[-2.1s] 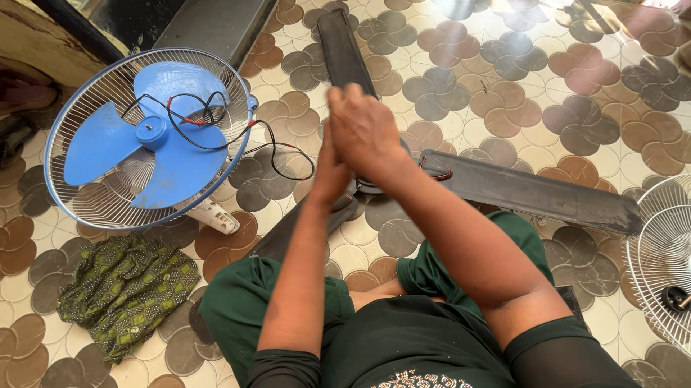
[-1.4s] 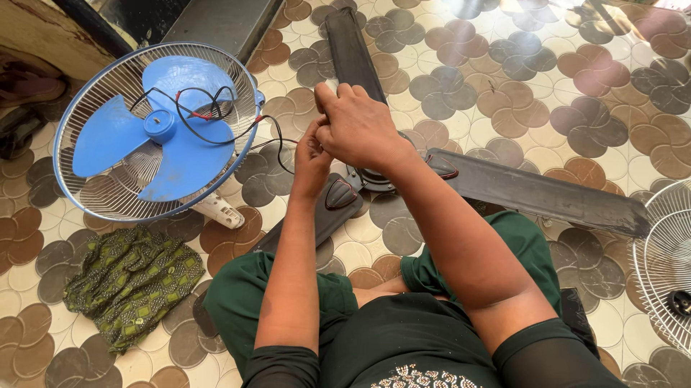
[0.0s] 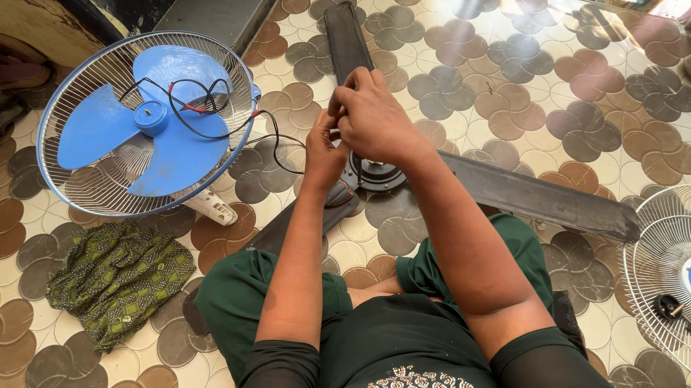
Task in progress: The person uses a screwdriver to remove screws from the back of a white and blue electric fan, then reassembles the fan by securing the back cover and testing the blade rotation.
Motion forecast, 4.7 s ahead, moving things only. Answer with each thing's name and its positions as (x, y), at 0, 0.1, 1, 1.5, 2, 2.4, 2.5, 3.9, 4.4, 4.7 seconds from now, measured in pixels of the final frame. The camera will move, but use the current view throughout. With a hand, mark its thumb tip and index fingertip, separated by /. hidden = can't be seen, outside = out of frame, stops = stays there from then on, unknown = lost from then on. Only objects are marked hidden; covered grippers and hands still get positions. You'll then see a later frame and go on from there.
black and yellow screwdriver: (348, 116) (350, 118) (329, 133) (384, 214) (375, 223) (373, 208) stops
left hand: (354, 132)/(353, 111) (355, 128)/(350, 109) (336, 127)/(337, 125) (338, 181)/(332, 168) (356, 197)/(344, 164) (356, 197)/(342, 160) (356, 197)/(340, 160) (358, 210)/(328, 154) (357, 208)/(332, 156) (356, 204)/(337, 159)
right hand: (345, 117)/(338, 107) (334, 117)/(336, 95) (347, 165)/(345, 152) (401, 215)/(396, 210) (385, 220)/(393, 211) (355, 169)/(359, 166) (356, 172)/(357, 167) (351, 175)/(360, 169) stops

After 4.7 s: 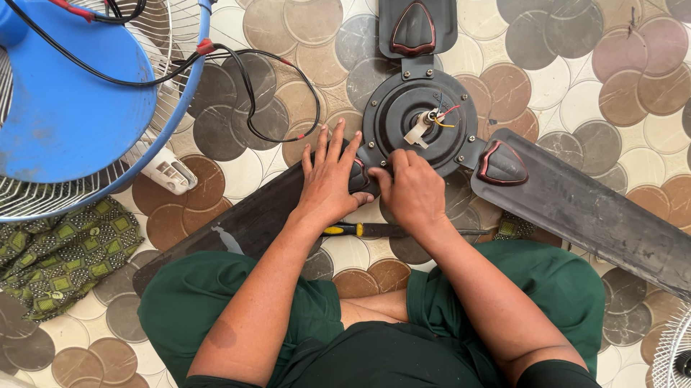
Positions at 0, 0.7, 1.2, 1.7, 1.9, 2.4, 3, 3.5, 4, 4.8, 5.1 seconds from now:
right hand: (376, 173)/(391, 166) (377, 168)/(389, 165) (376, 168)/(389, 167) (377, 170)/(390, 168) (378, 169)/(390, 164) (413, 202)/(408, 192) (394, 197)/(397, 195) (365, 153)/(373, 146) (366, 155)/(367, 142) (372, 156)/(368, 143) (364, 152)/(372, 146)

